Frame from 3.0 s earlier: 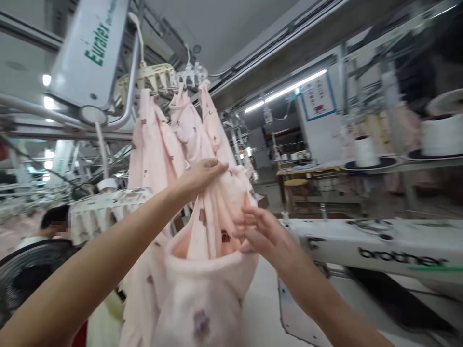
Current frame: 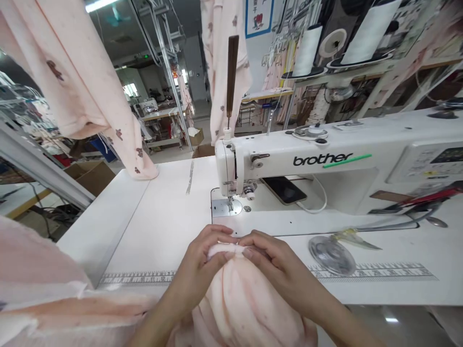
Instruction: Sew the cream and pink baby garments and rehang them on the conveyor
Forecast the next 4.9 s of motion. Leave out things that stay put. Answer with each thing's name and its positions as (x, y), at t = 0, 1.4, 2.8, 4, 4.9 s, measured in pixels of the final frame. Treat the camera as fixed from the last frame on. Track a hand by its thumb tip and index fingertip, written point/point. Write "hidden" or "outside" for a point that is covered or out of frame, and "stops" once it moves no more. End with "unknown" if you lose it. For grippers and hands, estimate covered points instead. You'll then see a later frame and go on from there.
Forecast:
pink bear-print baby garment: (239, 304) (243, 266) (243, 271) (240, 262) (241, 262)
left hand: (232, 248)/(236, 246) (226, 205)/(228, 208) (226, 205)/(229, 208) (224, 202)/(227, 201) (223, 200)/(225, 202)
right hand: (244, 245)/(236, 252) (244, 206)/(243, 208) unknown

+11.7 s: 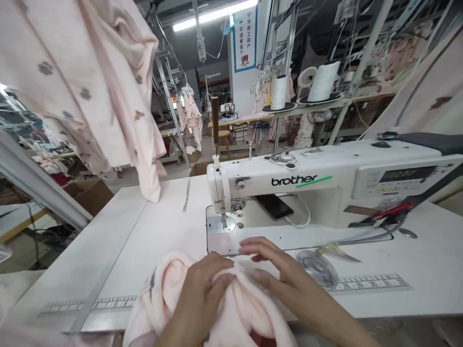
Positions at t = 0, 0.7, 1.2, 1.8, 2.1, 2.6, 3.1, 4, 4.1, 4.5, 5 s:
pink bear-print baby garment: (217, 308) (217, 321) (211, 309) (218, 288) (219, 289) (222, 284) (222, 275) (222, 275) (221, 279) (224, 285) (224, 288)
left hand: (232, 273)/(240, 274) (223, 276)/(232, 279) (215, 258)/(217, 242) (224, 230)/(220, 233) (220, 227)/(221, 230) (219, 221)/(221, 221) (219, 220)/(222, 220) (219, 221)/(222, 221) (219, 221)/(222, 221) (219, 218)/(221, 217) (218, 216)/(221, 213)
right hand: (247, 271)/(238, 262) (227, 280)/(236, 291) (229, 261)/(228, 275) (229, 229)/(234, 238) (232, 227)/(234, 232) (235, 222)/(234, 226) (236, 221)/(235, 227) (236, 221)/(234, 225) (236, 221)/(234, 226) (236, 221)/(235, 223) (237, 220)/(234, 220)

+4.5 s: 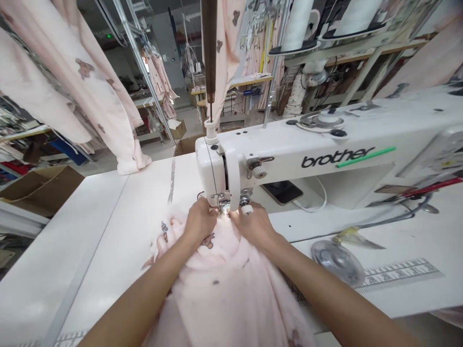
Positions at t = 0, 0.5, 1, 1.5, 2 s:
right hand: (235, 211)/(233, 214) (236, 210)/(232, 209) (231, 210)/(235, 214) (238, 205)/(236, 215) (240, 203)/(236, 208)

